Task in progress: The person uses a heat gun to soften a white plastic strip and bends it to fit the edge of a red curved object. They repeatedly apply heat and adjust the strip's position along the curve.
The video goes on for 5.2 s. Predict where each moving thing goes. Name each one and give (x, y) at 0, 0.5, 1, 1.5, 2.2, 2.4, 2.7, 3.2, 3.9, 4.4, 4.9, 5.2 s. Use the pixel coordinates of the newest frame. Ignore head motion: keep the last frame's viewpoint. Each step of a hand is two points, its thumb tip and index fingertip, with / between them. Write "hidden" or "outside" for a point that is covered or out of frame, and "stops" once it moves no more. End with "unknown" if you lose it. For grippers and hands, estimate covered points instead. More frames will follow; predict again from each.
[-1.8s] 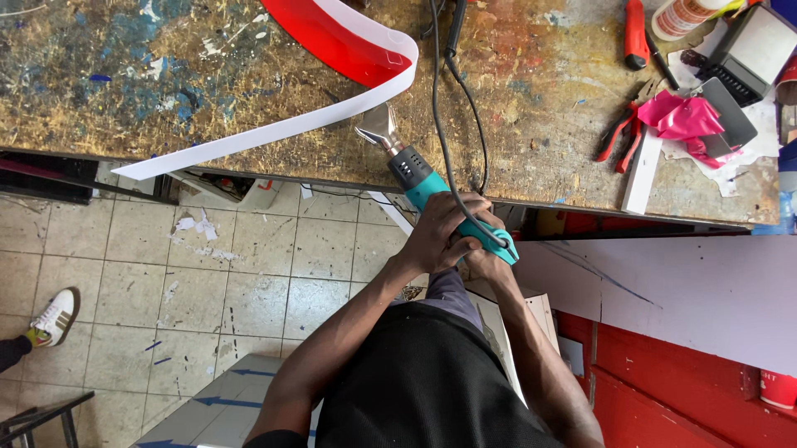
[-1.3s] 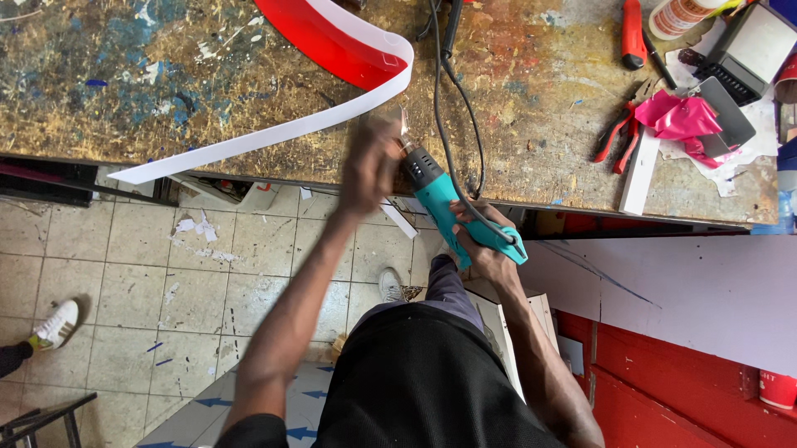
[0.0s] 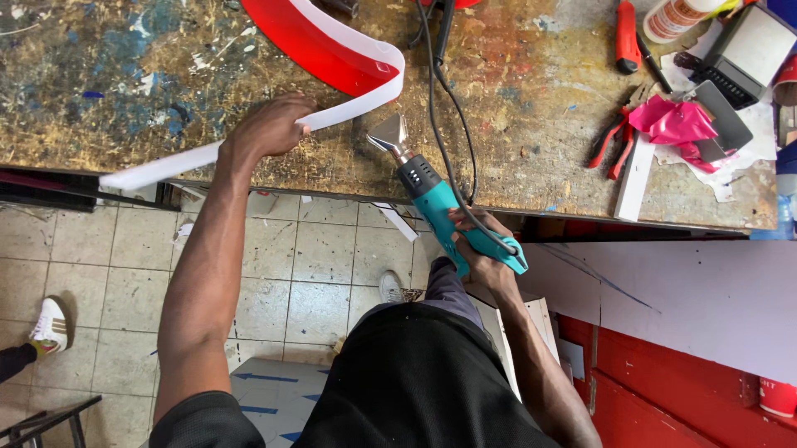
white plastic strip: (354, 108) (350, 107) (350, 90) (350, 96) (352, 109) (353, 109) (350, 106) (348, 105) (350, 116) (354, 117) (353, 98) (352, 100)
left hand: (305, 131)/(317, 112) (307, 125)/(319, 104) (294, 99)/(310, 80) (291, 109)/(316, 91) (252, 125)/(276, 110) (253, 123)/(278, 111) (253, 148)/(267, 152) (223, 108)/(213, 79) (255, 105)/(266, 107) (255, 107)/(267, 114) (256, 77)/(256, 83) (261, 76)/(259, 83)
right hand: (455, 231)/(453, 228) (455, 234)/(459, 229) (456, 234)/(461, 229) (458, 232)/(463, 228) (463, 231)/(469, 224) (463, 229)/(471, 223) (460, 230)/(467, 225) (457, 231)/(465, 226) (459, 236)/(465, 230) (458, 236)/(463, 232) (456, 232)/(463, 228) (454, 229)/(459, 223)

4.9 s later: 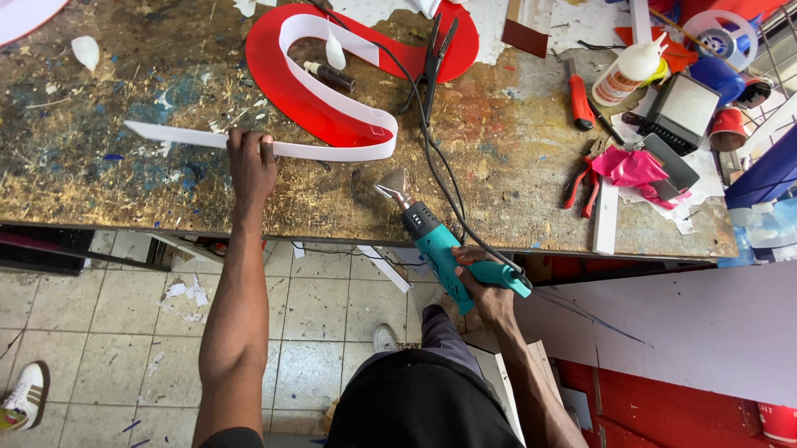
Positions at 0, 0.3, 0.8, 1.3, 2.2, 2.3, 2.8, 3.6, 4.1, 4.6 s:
white plastic strip: (352, 154) (352, 155) (351, 149) (352, 144) (350, 171) (350, 172) (352, 161) (352, 168) (352, 161) (352, 152)
left hand: (269, 137)/(268, 142) (274, 136)/(271, 142) (275, 132)/(280, 126) (298, 132)/(312, 129) (309, 172)/(319, 169) (310, 172)/(319, 172) (302, 153)/(307, 163) (310, 153)/(310, 167) (318, 132)/(316, 146) (324, 119)/(313, 131)

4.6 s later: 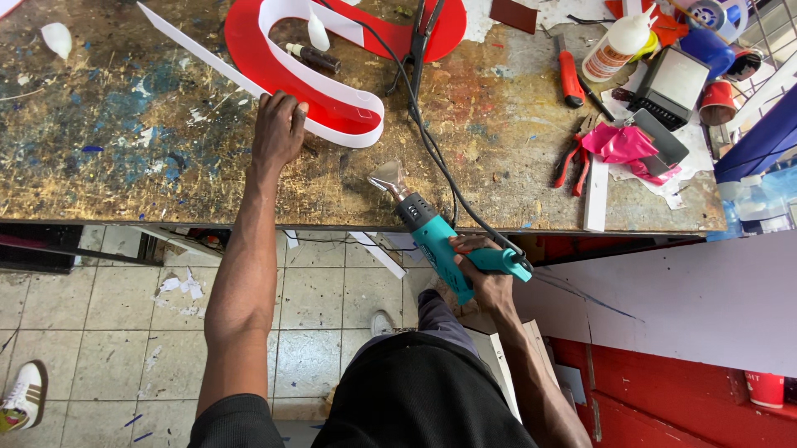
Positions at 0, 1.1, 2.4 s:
teal heat gun: (435, 236) (437, 238) (527, 67)
left hand: (307, 104)/(297, 118) (290, 99)/(288, 116) (285, 106)/(292, 109)
right hand: (451, 254)/(457, 250) (456, 257)/(463, 252) (520, 94)/(522, 82)

